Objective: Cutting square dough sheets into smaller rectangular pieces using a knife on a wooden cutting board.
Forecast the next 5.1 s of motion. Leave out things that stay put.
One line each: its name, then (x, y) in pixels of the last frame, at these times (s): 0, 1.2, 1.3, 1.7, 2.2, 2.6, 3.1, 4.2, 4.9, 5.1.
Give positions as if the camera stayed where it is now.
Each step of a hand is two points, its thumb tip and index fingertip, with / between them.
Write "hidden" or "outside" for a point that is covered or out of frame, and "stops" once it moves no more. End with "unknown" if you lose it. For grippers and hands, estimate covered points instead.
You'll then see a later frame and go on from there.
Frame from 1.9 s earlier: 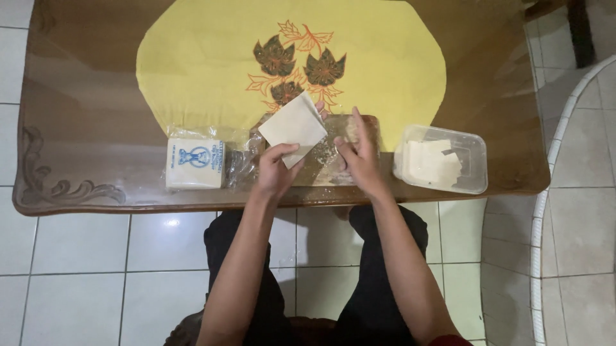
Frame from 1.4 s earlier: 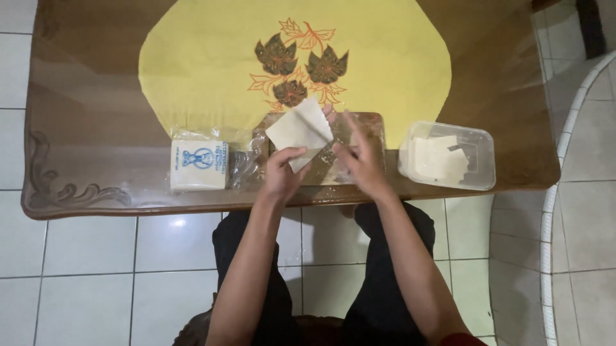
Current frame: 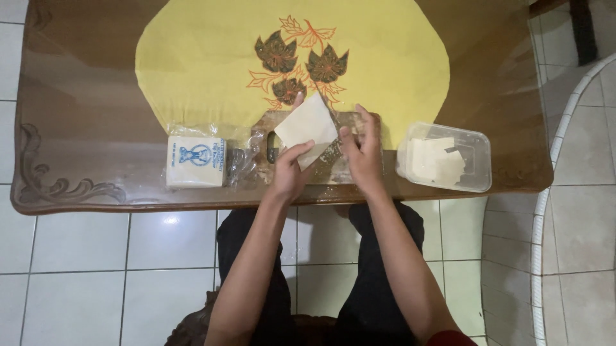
square dough sheet: (307, 129) (310, 133) (311, 133) (295, 126) (324, 131) (333, 147) (300, 124) (306, 126) stops
black-handled knife: (338, 130) (342, 133) (342, 133) (353, 118) (392, 114) (396, 106) (319, 142) (318, 136) (317, 135) (336, 124)
left hand: (324, 167)/(317, 144) (316, 146)/(316, 139) (318, 146)/(317, 140) (294, 111)/(288, 98) (310, 112)/(314, 97) (337, 147)/(334, 140) (298, 149)/(301, 133) (311, 143)/(308, 137) (310, 141)/(310, 129) (315, 138)/(314, 125)
right hand: (344, 128)/(355, 108) (346, 122)/(365, 102) (342, 126)/(359, 104) (345, 127)/(341, 127) (353, 126)/(375, 103) (356, 127)/(377, 104) (327, 138)/(347, 104) (323, 133)/(354, 105) (325, 136)/(351, 103) (340, 121)/(370, 93)

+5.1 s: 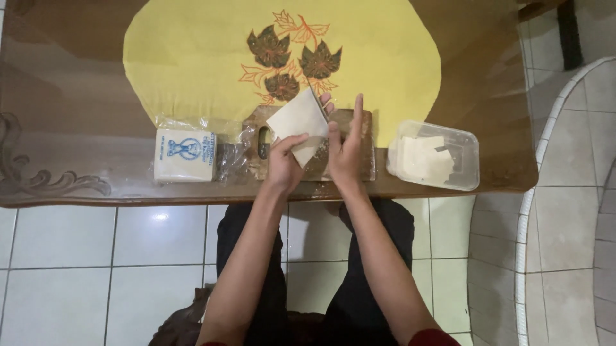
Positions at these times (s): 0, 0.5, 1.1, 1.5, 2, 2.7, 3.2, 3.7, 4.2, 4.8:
square dough sheet: (299, 124) (300, 126) (303, 124) (303, 122) (305, 125) (310, 123) (311, 124) (308, 122) (313, 125) (303, 121)
black-handled knife: (328, 122) (316, 133) (323, 129) (320, 130) (313, 136) (329, 129) (338, 126) (320, 131) (321, 135) (314, 131)
left hand: (307, 135)/(306, 122) (305, 141)/(309, 132) (308, 140)/(313, 128) (313, 130)/(314, 108) (311, 133)/(314, 120) (318, 123)/(326, 108) (319, 131)/(323, 91) (315, 120)/(328, 103) (319, 128)/(328, 116) (309, 124)/(315, 110)
right hand: (333, 120)/(363, 92) (320, 131)/(344, 102) (327, 130)/(355, 97) (336, 129)/(358, 104) (322, 143)/(342, 115) (333, 129)/(366, 100) (339, 125)/(376, 99) (337, 130)/(363, 103) (325, 138)/(353, 108) (320, 138)/(345, 109)

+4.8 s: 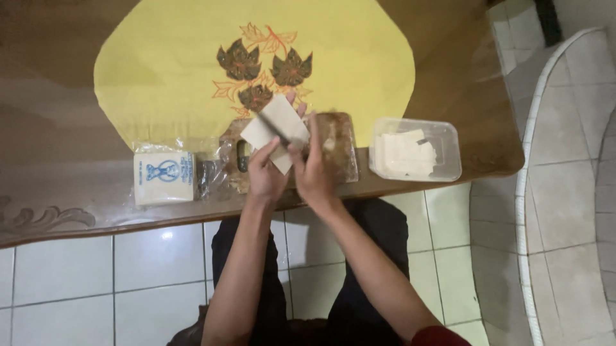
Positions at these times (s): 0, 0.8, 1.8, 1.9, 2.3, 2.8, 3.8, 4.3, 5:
square dough sheet: (275, 131) (273, 132) (274, 132) (281, 129) (314, 134) (294, 131) (286, 125) (280, 125) (294, 126)
black-handled knife: (285, 140) (290, 139) (322, 122) (327, 123) (348, 131) (346, 128) (296, 135) (288, 138) (313, 132)
left hand: (281, 134)/(286, 119) (276, 136)/(282, 121) (272, 127)/(273, 96) (284, 125)/(280, 113) (279, 123)/(281, 106) (265, 121)/(297, 102) (282, 147)/(291, 141) (276, 143)/(287, 146) (290, 143)/(300, 139)
right hand: (291, 146)/(314, 115) (293, 138)/(313, 108) (317, 133)/(326, 111) (300, 137)/(334, 112) (315, 126)/(379, 108) (322, 131)/(367, 102) (297, 135)/(336, 101) (292, 138)/(325, 105) (309, 136)/(341, 106)

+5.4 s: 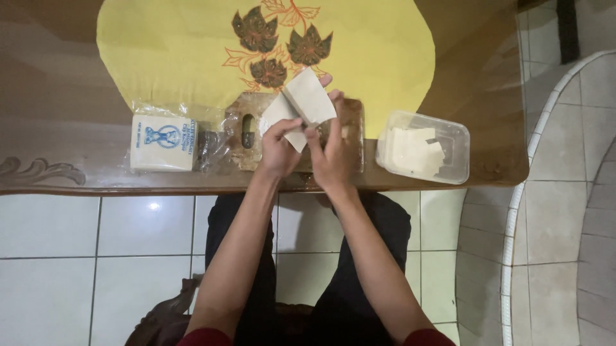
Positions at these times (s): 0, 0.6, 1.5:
left hand: (291, 125)/(303, 120) (280, 127)/(290, 115) (290, 120)/(301, 108)
right hand: (309, 125)/(337, 94) (300, 122)/(331, 90) (301, 128)/(311, 130)

